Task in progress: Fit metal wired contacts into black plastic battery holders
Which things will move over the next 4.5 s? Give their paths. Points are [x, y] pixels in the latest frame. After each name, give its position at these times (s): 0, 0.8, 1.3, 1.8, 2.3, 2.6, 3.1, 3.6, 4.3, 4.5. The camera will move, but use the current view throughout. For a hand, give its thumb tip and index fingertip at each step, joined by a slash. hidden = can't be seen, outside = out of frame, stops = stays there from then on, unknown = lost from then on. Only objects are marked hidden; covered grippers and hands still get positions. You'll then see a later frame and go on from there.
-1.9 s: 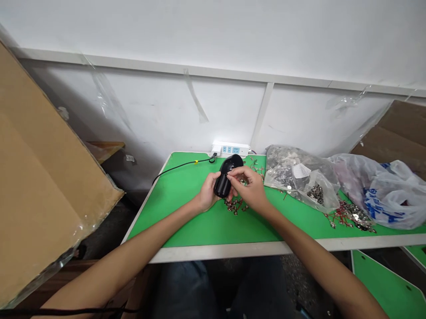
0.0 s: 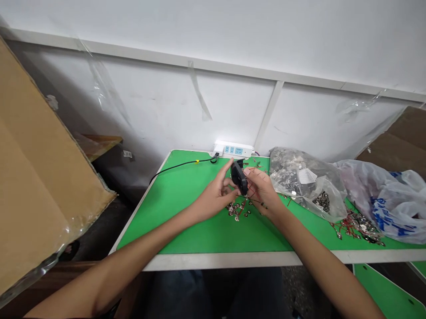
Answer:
left hand: [242, 194]/[232, 160] [238, 193]/[239, 168] [239, 195]/[239, 170] [242, 196]/[240, 169] [239, 197]/[238, 174] [242, 199]/[241, 172] [241, 196]/[239, 170] [239, 194]/[239, 169] [236, 198]/[236, 171] [236, 198]/[235, 172]
right hand: [245, 171]/[242, 173] [241, 176]/[242, 178] [240, 175]/[242, 178] [241, 178]/[241, 180] [240, 175]/[241, 179] [241, 177]/[242, 182] [240, 178]/[240, 182] [241, 175]/[240, 181] stops

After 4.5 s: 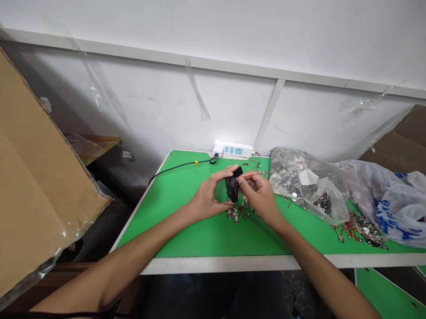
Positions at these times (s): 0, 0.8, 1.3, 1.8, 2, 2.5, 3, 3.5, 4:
right hand: [238, 177]/[239, 181] [237, 179]/[237, 182] [236, 179]/[237, 184] [235, 180]/[237, 185] [234, 181]/[237, 186] [232, 183]/[235, 189] [238, 180]/[238, 184] stops

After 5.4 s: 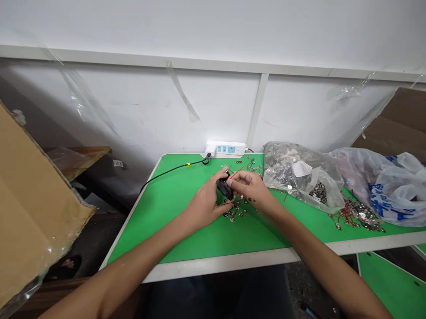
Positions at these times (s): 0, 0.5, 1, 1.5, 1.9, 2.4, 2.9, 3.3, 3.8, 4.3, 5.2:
black plastic battery holder: [225, 188] [224, 191] [225, 192] [228, 186] [227, 186] [225, 179] [220, 184] [226, 193] stops
metal contact with red wire: [234, 177] [233, 177] [233, 182] [233, 182] [234, 181] [234, 181] [235, 192] [236, 200] stops
left hand: [230, 201]/[229, 176] [234, 200]/[230, 180] [232, 202]/[230, 180] [235, 198]/[227, 173] [235, 201]/[227, 177] [225, 187]/[227, 174] [214, 178]/[219, 170] [225, 197]/[226, 180] [227, 199]/[225, 185] [227, 202]/[223, 191] [226, 198]/[223, 188]
right hand: [226, 181]/[231, 186] [224, 184]/[231, 188] [224, 184]/[232, 191] [228, 183]/[231, 183] [228, 184]/[230, 184] [227, 184]/[231, 181] [233, 180]/[227, 169] [228, 196]/[228, 177] [224, 200]/[227, 183] [224, 201]/[226, 185] [226, 199]/[227, 181]

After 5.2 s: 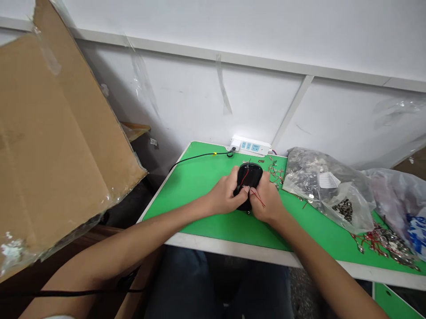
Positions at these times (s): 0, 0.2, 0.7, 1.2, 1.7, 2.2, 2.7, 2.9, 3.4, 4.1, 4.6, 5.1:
black plastic battery holder: [248, 183] [249, 183] [248, 187] [245, 184] [244, 191] [245, 186] [245, 186] [246, 176] [244, 171] [249, 187] [249, 181] [251, 173]
left hand: [249, 188]/[246, 178] [247, 192]/[250, 176] [247, 195]/[254, 171] [244, 192]/[251, 172] [240, 196]/[249, 179] [239, 191]/[250, 176] [242, 194]/[249, 177] [243, 185]/[247, 167] [249, 180]/[248, 163] [250, 196]/[256, 179] [246, 187]/[256, 177] [251, 181]/[257, 164]
right hand: [247, 189]/[250, 173] [245, 193]/[253, 166] [245, 192]/[249, 170] [250, 186]/[244, 173] [244, 195]/[240, 174] [244, 192]/[242, 175] [246, 191]/[242, 175] [249, 184]/[242, 174] [246, 180]/[239, 172] [252, 184]/[243, 175] [247, 182]/[240, 167] [253, 175]/[246, 164]

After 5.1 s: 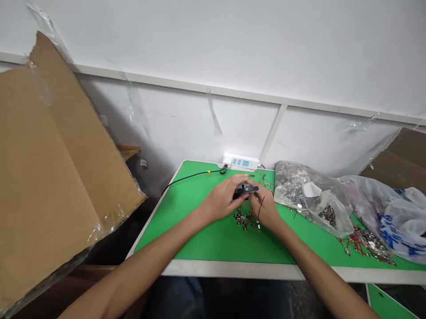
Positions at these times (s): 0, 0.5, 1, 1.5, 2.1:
black plastic battery holder: [246, 190] [246, 191] [251, 196] [265, 189] [249, 179]
left hand: [246, 197]/[250, 180] [245, 197]/[249, 186] [244, 200]/[250, 186] [246, 189]/[254, 204] [250, 193]/[247, 189]
right hand: [248, 191]/[241, 181] [249, 193]/[243, 186] [255, 196]/[250, 184] [273, 183]/[267, 174] [261, 181]/[271, 163]

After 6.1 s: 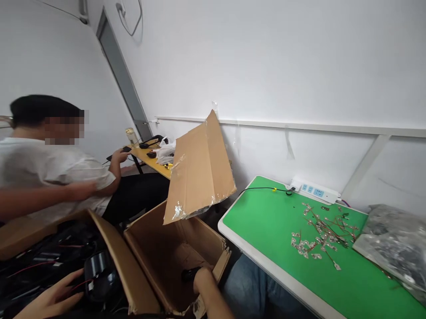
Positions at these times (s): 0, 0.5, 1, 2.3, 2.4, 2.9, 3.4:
black plastic battery holder: hidden hidden hidden [342, 209] [339, 210] [329, 201] [309, 195]

